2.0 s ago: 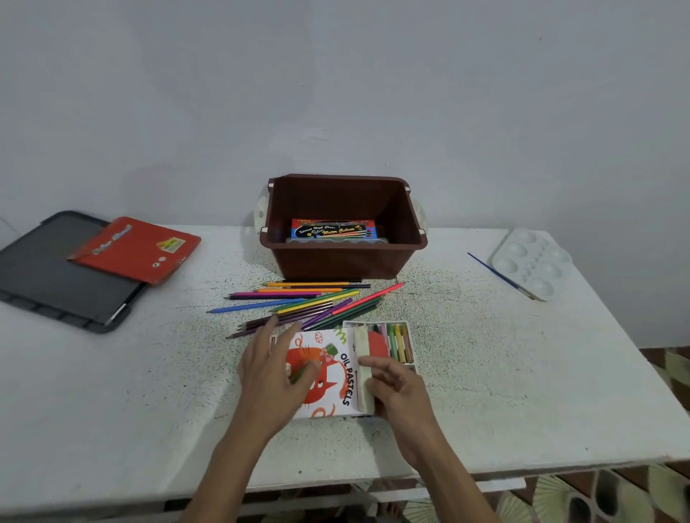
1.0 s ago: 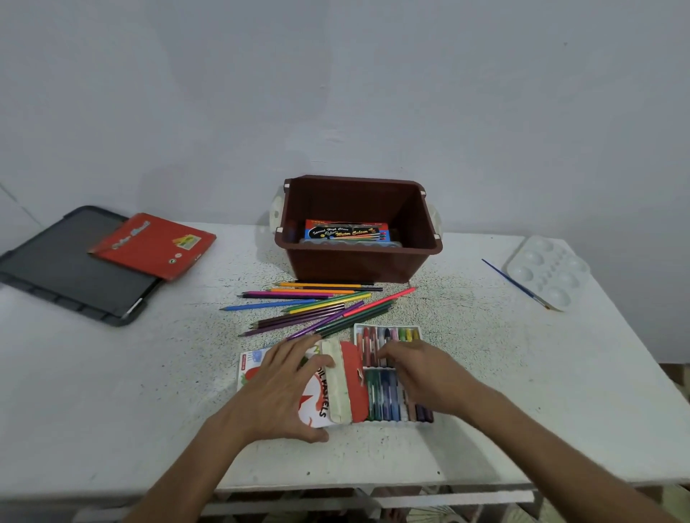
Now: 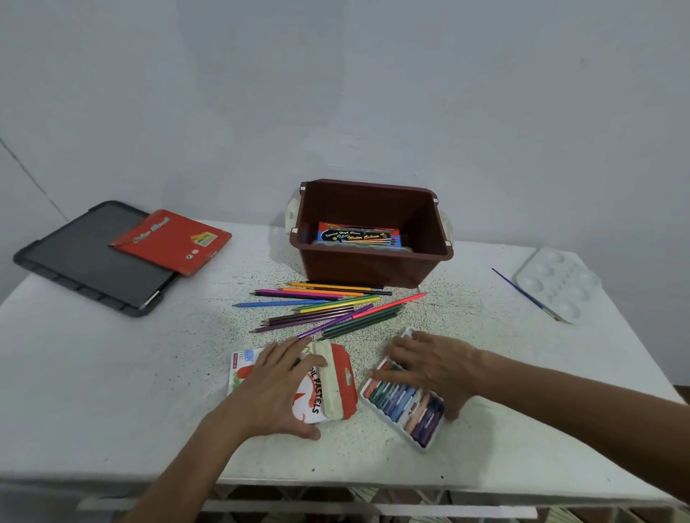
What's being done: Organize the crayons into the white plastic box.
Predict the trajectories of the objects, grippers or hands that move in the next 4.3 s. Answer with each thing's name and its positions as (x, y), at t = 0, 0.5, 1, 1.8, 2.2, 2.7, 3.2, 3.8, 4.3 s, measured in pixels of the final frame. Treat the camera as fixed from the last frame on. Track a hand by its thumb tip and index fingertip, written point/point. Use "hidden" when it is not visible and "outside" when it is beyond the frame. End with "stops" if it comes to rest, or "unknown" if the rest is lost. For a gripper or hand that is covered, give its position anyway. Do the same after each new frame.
white oil pastels box: (289, 383) (312, 385) stops
white plastic tray of crayons: (415, 388) (434, 382) (419, 391) (394, 389) (391, 386) (385, 388) (375, 392) hidden hidden
left hand: (327, 432)/(326, 355) (351, 431)/(350, 360) (343, 435)/(352, 361) (350, 432)/(358, 359) (349, 434)/(358, 361) (350, 434)/(357, 361) (347, 436)/(357, 364) (348, 438)/(358, 364) (348, 438)/(360, 351)
right hand: (440, 418)/(368, 367) (419, 422)/(397, 342) (413, 428)/(380, 352) (379, 426)/(359, 349) (386, 402)/(383, 345) (393, 381)/(393, 354) (387, 374)/(378, 360) (371, 375)/(363, 355) (368, 366)/(363, 354)

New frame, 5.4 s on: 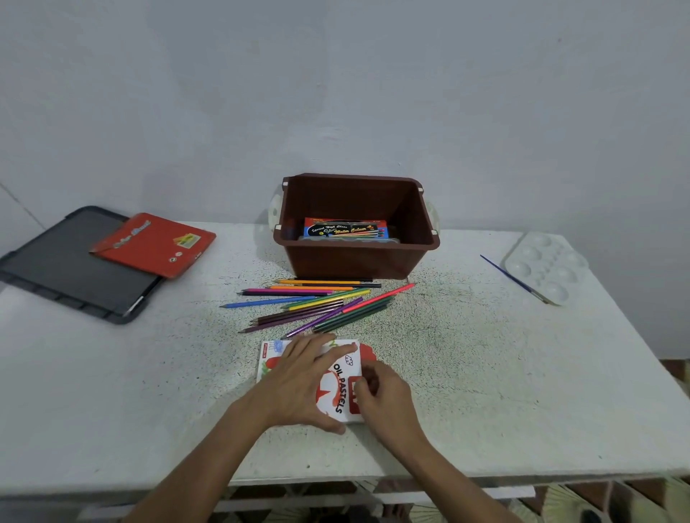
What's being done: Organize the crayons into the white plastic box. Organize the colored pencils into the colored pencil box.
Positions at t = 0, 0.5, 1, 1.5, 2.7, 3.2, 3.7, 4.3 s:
white oil pastels box: (312, 381) (314, 381) (314, 375) (354, 291) (352, 228) stops
left hand: (349, 428)/(350, 342) (306, 349)/(288, 328) (303, 350)/(279, 334) (316, 268)/(310, 256) (340, 230)/(333, 223) (292, 196)/(296, 186) (140, 254)/(133, 251) (144, 264)/(133, 252)
right hand: (358, 375)/(352, 377) (358, 358)/(359, 361) (346, 353)/(351, 331) (402, 266)/(404, 248) (366, 217)/(375, 207) (336, 204)/(343, 187) (200, 205)/(202, 197) (185, 235)/(198, 216)

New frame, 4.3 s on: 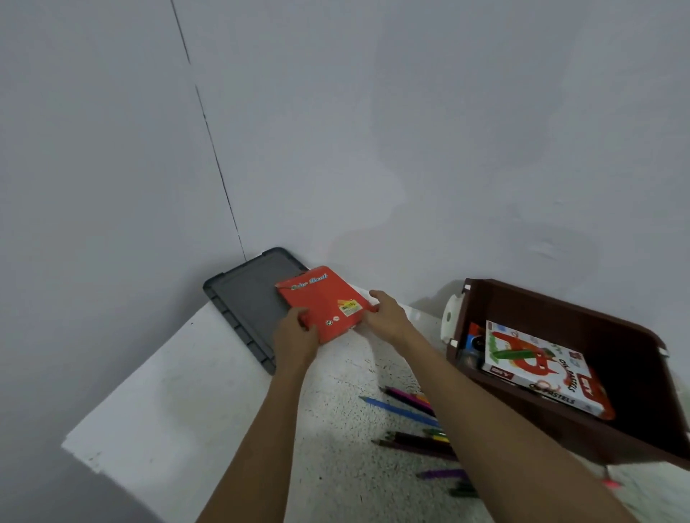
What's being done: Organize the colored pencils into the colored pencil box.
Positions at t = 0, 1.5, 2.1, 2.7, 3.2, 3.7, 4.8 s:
red colored pencil box: (325, 303) (612, 425) outside outside outside outside outside
green colored pencil: hidden hidden hidden (524, 503) (524, 503) (522, 501) outside
left hand: (311, 326)/(306, 309) (675, 478)/(626, 428) outside outside outside outside outside
right hand: (355, 312)/(369, 292) outside/(622, 486) outside outside outside outside/(575, 495) outside

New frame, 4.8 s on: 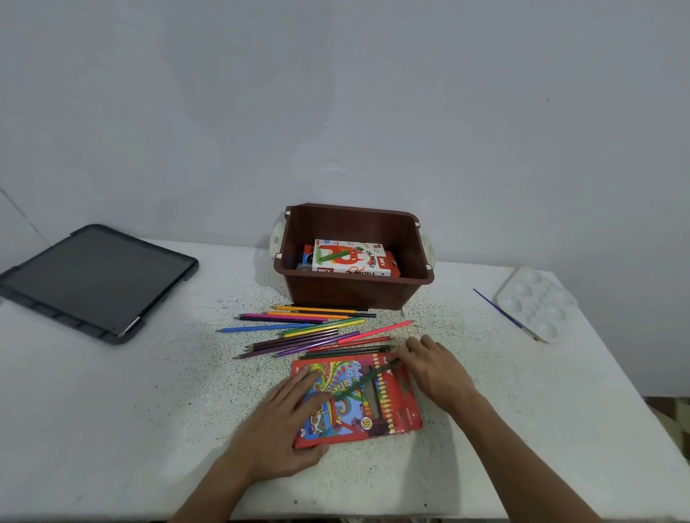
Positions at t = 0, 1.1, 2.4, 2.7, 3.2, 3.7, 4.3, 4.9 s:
green colored pencil: (365, 380) (433, 413) hidden hidden hidden hidden hidden hidden
right hand: (403, 393)/(401, 363) (492, 434)/(473, 406) (407, 396)/(398, 377) (400, 381)/(387, 373) (403, 395)/(394, 392) (395, 393)/(386, 397) (408, 395)/(392, 402) (392, 353)/(384, 336)

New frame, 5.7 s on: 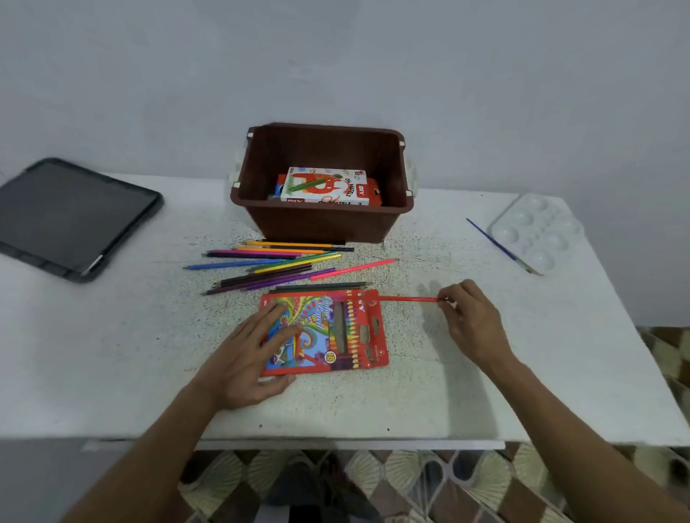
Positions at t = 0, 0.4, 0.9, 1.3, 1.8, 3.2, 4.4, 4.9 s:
red colored pencil: (411, 299) (428, 337) (383, 352) (375, 358) hidden hidden hidden hidden
dark gray colored pencil: (321, 285) (321, 285) (321, 285) (321, 285) (326, 284) (412, 334) hidden hidden
left hand: (294, 373)/(297, 323) (295, 375)/(293, 321) (295, 376)/(287, 321) (295, 375)/(289, 321) (296, 372)/(289, 319) stops
right hand: (444, 304)/(442, 300) (477, 345)/(474, 339) (407, 351)/(403, 348) (390, 348)/(379, 341) (374, 283)/(369, 274) (453, 334)/(450, 330) (373, 277)/(369, 270) (364, 278)/(362, 275)

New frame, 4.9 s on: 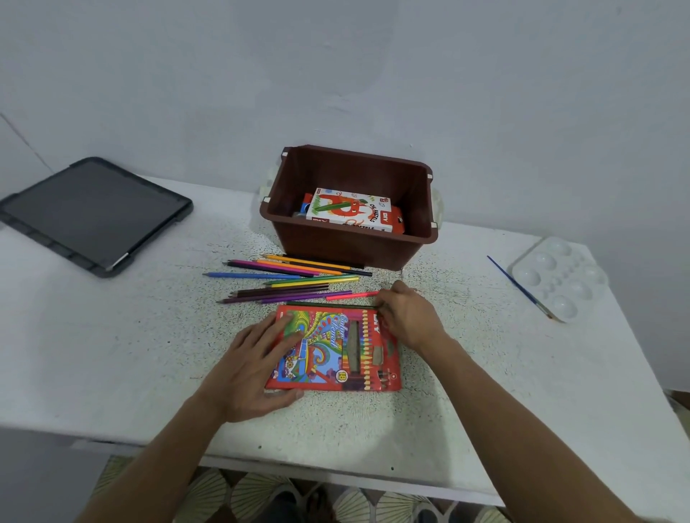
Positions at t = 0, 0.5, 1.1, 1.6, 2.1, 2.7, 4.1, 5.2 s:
dark green colored pencil: (333, 305) (411, 329) (438, 371) (387, 374) hidden hidden hidden hidden
bright pink colored pencil: (364, 294) (364, 294) (364, 294) (364, 294) (364, 294) (364, 294) (442, 330) (382, 368)
right hand: (380, 304)/(378, 301) (468, 334)/(464, 334) (488, 376)/(484, 373) (397, 373)/(389, 368) (382, 356)/(379, 343) (377, 354)/(374, 363) (500, 339)/(493, 330) (402, 371)/(391, 360)

